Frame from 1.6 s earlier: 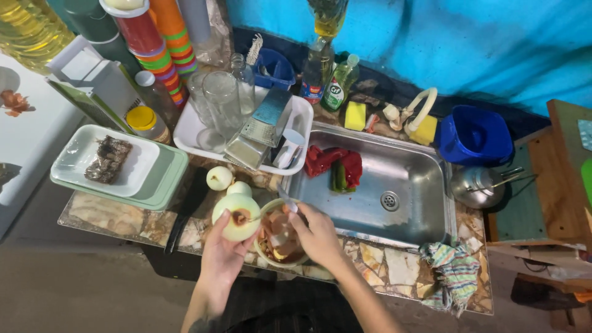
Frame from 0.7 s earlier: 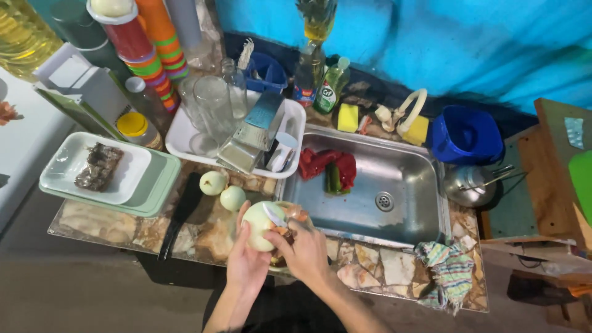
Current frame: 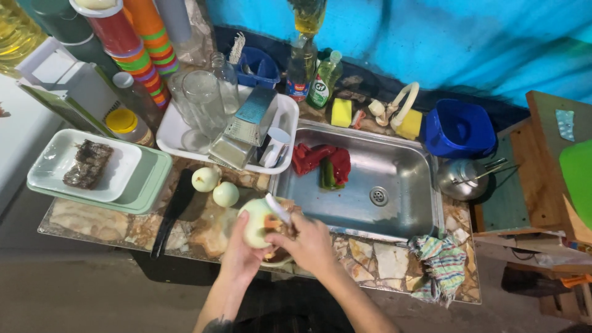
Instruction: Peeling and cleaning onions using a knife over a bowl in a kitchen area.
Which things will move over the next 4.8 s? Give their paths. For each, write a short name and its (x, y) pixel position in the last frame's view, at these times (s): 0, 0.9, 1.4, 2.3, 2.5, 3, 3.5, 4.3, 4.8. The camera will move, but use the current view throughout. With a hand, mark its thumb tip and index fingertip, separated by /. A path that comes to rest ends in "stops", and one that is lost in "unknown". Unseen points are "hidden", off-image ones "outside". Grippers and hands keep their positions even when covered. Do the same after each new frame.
large white onion: (258, 222) (251, 221) (271, 218) (268, 218) (268, 217) (270, 214) (264, 213) (251, 212) (263, 218)
black-handled kitchen knife: (293, 227) (311, 220) (309, 245) (334, 251) (336, 253) (319, 251) (308, 272) (303, 274) (327, 247)
left hand: (243, 214)/(260, 208) (245, 235)/(249, 208) (294, 249)/(248, 195) (281, 237)/(262, 195) (281, 235)/(267, 195) (279, 233)/(273, 197) (272, 225)/(267, 208) (271, 228)/(241, 202) (277, 236)/(261, 196)
right hand: (269, 238)/(290, 235) (292, 216)/(289, 207) (298, 209)/(290, 203) (302, 239)/(308, 239) (302, 239)/(309, 238) (299, 236)/(303, 256) (295, 237)/(298, 266) (290, 243)/(290, 258) (298, 240)/(299, 230)

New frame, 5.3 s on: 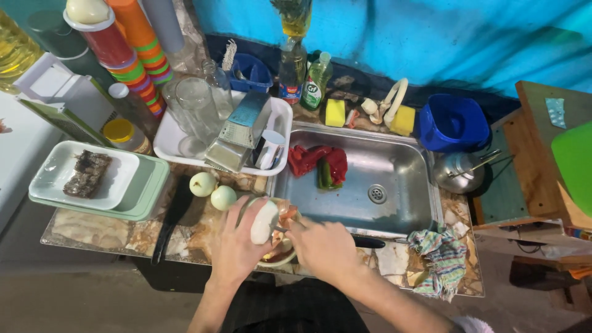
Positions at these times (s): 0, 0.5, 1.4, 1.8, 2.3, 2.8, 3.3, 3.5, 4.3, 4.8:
large white onion: (261, 220) (265, 219) (256, 227) (258, 222) (265, 224) (265, 213) (260, 213) (272, 211) (278, 235) (262, 240)
black-handled kitchen knife: (328, 237) (316, 254) (320, 247) (325, 248) (326, 250) (317, 250) (319, 233) (316, 231) (318, 245) (299, 242)
left hand: (272, 238)/(264, 199) (280, 238)/(261, 194) (270, 247)/(253, 204) (271, 242)/(255, 199) (273, 243)/(264, 203) (274, 231)/(265, 198) (277, 227)/(247, 195) (274, 214)/(257, 194) (249, 220)/(277, 231) (239, 222)/(266, 229)
right hand: (291, 235)/(296, 229) (293, 235)/(288, 255) (289, 240)/(296, 238) (289, 241)/(296, 238) (291, 236)/(296, 238) (295, 232)/(296, 256) (296, 217)/(301, 217) (293, 210)/(296, 213) (297, 213)/(285, 222) (277, 224)/(270, 223)

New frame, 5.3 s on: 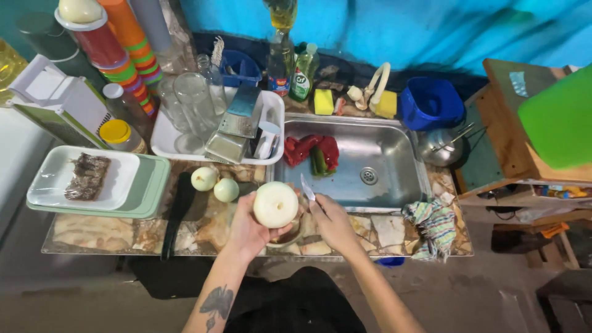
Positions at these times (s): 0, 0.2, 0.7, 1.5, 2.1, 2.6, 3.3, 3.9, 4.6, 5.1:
large white onion: (276, 204) (279, 202) (280, 199) (277, 198) (271, 184) (274, 184) (275, 188) (276, 188) (277, 191) (254, 189)
black-handled kitchen knife: (320, 210) (328, 218) (330, 215) (330, 215) (330, 205) (333, 214) (338, 219) (335, 221) (316, 232) (308, 234)
left hand: (253, 191)/(280, 189) (256, 190)/(282, 187) (258, 189)/(280, 184) (257, 188)/(281, 181) (250, 172)/(273, 169) (253, 172)/(275, 170) (260, 180)/(258, 173) (260, 181)/(259, 174) (272, 195)/(261, 176) (237, 186)/(237, 178)
right hand: (313, 201)/(311, 199) (315, 206)/(316, 201) (315, 204)/(315, 202) (311, 205)/(312, 206) (315, 195)/(315, 190) (305, 202)/(308, 199) (306, 206)/(310, 206) (306, 206)/(308, 205) (302, 209)/(299, 220) (294, 213)/(291, 222)

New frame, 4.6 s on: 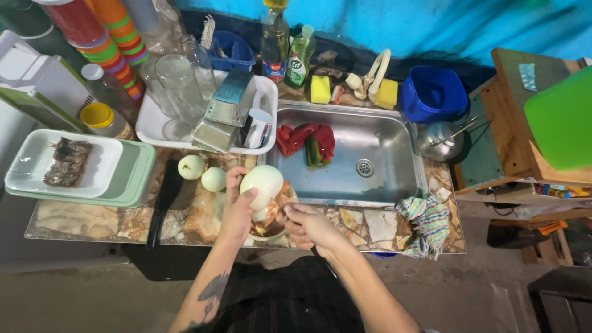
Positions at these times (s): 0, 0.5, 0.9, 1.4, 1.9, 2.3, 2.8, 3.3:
large white onion: (262, 187) (239, 183) (243, 193) (239, 196) (222, 198) (224, 186) (225, 177) (297, 157)
black-handled kitchen knife: (301, 231) (293, 232) (287, 219) (288, 220) (309, 238) (307, 224) (305, 204) (362, 114)
left hand: (256, 191)/(245, 170) (220, 181)/(221, 172) (224, 187)/(227, 179) (225, 192)/(221, 181) (202, 191)/(205, 183) (200, 177)/(223, 170) (198, 173)/(218, 162) (272, 150)/(298, 144)
right hand: (287, 206)/(283, 218) (280, 210)/(276, 220) (275, 208)/(278, 204) (280, 211)/(282, 211) (296, 233)/(300, 224) (289, 215)/(296, 218) (270, 204)/(295, 210) (346, 110)/(350, 97)

